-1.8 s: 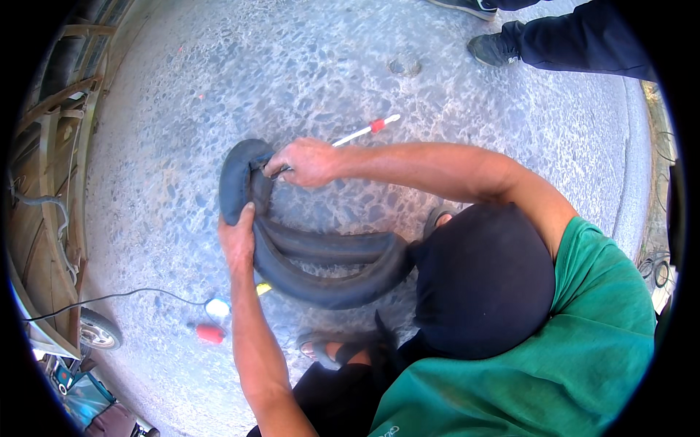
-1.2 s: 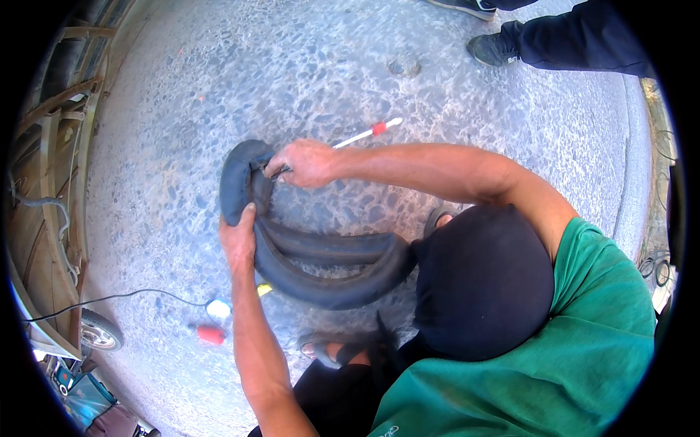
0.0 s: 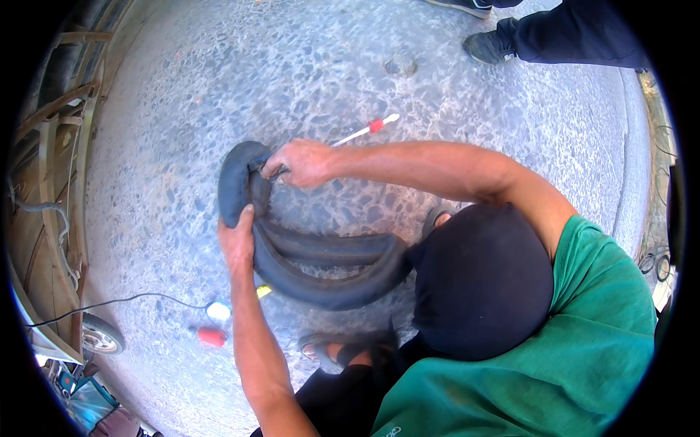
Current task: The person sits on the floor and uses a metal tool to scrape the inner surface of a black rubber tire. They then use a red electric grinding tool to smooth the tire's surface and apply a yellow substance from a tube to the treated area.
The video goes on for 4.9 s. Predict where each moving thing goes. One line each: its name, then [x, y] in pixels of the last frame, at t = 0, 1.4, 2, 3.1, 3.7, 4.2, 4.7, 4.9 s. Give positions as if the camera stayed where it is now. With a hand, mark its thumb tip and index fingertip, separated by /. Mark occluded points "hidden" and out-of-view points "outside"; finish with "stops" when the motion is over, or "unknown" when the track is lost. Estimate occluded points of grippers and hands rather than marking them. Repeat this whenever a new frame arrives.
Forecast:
black rubber inner tube: [278, 263] [294, 269] [298, 274] [292, 252] [298, 246] stops
long metal tool with red band: [340, 142] [345, 142] [357, 143] [274, 177] [378, 186] [372, 190] [380, 187] [276, 165]
left hand: [248, 205]/[237, 206] [257, 208]/[242, 211] [255, 208]/[239, 211] [262, 188]/[255, 165] [266, 173]/[261, 160] [267, 171]/[262, 160] unknown
right hand: [284, 180]/[267, 176] [294, 179]/[279, 173] [287, 177]/[272, 173] [275, 176]/[269, 172] [278, 165]/[276, 168] [279, 161]/[275, 164] stops

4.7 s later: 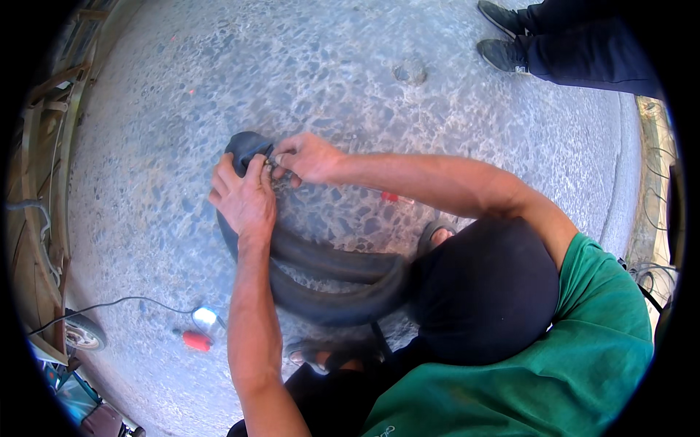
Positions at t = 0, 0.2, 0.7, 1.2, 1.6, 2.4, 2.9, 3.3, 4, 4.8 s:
long metal tool with red band: [383, 194] [274, 163] stops

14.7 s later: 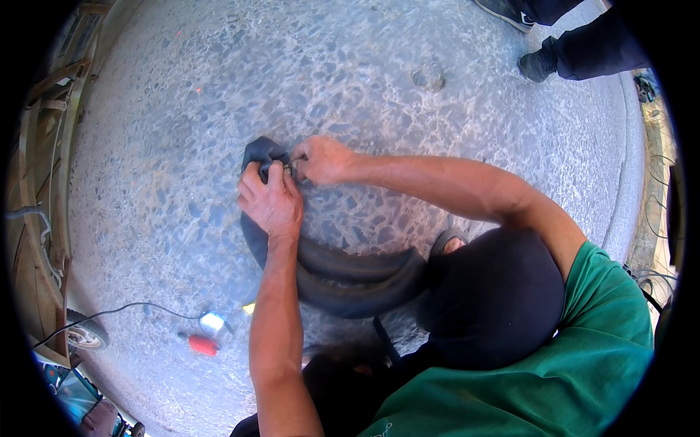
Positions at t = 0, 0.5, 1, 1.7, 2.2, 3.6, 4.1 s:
long metal tool with red band: [294, 166] [294, 166] [294, 166] [294, 166] [294, 166] [330, 190] [468, 221]
right hand: [302, 164]/[299, 165] [301, 163]/[298, 165] [301, 163]/[298, 165] [302, 164]/[298, 165] [302, 164]/[297, 165] [331, 205]/[330, 195] [407, 272]/[399, 230]

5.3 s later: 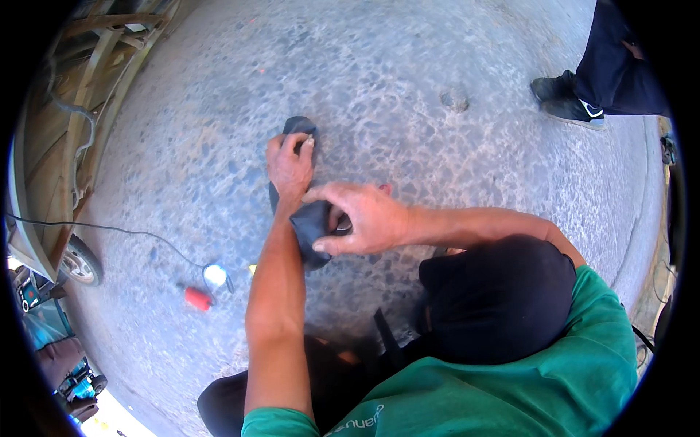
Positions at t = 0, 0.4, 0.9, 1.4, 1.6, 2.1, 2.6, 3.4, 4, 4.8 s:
black rubber inner tube: [306, 219] [296, 204] [305, 185] [282, 201] [283, 199] stops
long metal tool with red band: [380, 191] [364, 194] [366, 190] [321, 199] [318, 160] [404, 117] [397, 112] [397, 110] [398, 110] [389, 105]
right hand: [323, 244]/[311, 197] [308, 231]/[304, 195] [307, 222]/[308, 208] [312, 206]/[324, 204] [308, 166]/[324, 177] [322, 128]/[327, 128] [325, 131]/[322, 127] [324, 129]/[323, 128] [326, 130]/[324, 129] [330, 132]/[327, 132]

